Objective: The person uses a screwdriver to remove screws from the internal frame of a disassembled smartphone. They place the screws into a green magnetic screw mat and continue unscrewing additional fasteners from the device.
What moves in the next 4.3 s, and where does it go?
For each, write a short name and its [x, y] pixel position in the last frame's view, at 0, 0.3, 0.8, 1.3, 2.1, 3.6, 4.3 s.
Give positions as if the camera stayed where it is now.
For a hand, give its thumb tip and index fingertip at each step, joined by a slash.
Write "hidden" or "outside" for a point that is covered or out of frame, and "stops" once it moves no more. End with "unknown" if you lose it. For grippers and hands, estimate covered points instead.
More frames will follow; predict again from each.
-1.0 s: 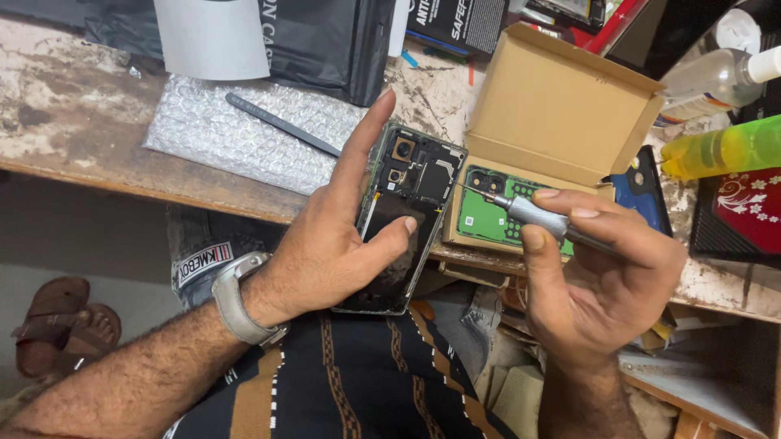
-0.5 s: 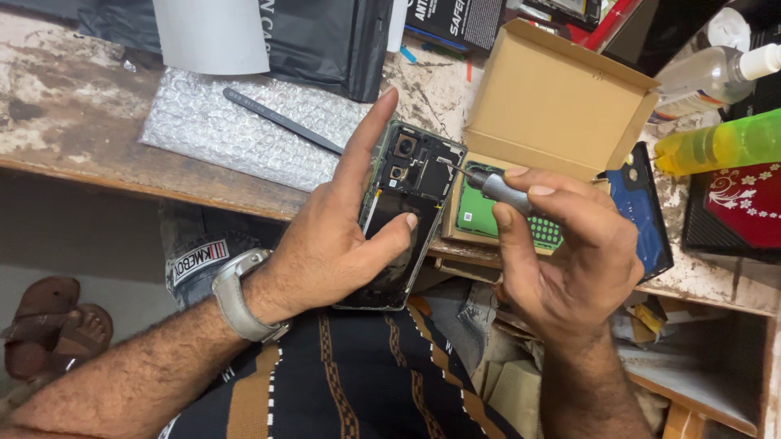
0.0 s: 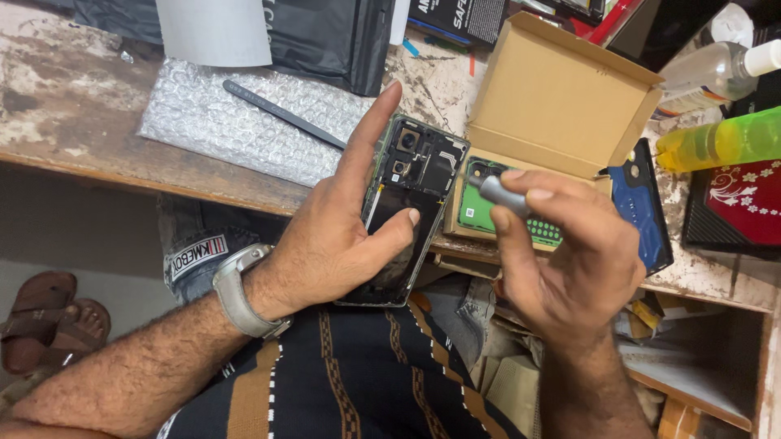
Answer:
silver precision screwdriver: [510, 199] [481, 217] [453, 209] [474, 205] [471, 193] [582, 191] [681, 203]
green phone-shaped screw mat: [515, 205] [515, 205] [515, 205] [515, 205] [515, 205] [528, 198] [579, 181]
left hand: [410, 221]/[382, 84] [409, 219]/[380, 85] [410, 218]/[385, 85] [417, 210]/[400, 76] [417, 212]/[415, 85] [415, 203]/[396, 74] [410, 204]/[403, 77]
right hand: [493, 209]/[545, 191] [465, 230]/[512, 214] [456, 233]/[473, 219] [470, 228]/[501, 200] [453, 218]/[489, 202] [529, 235]/[555, 160] [622, 197]/[631, 175]

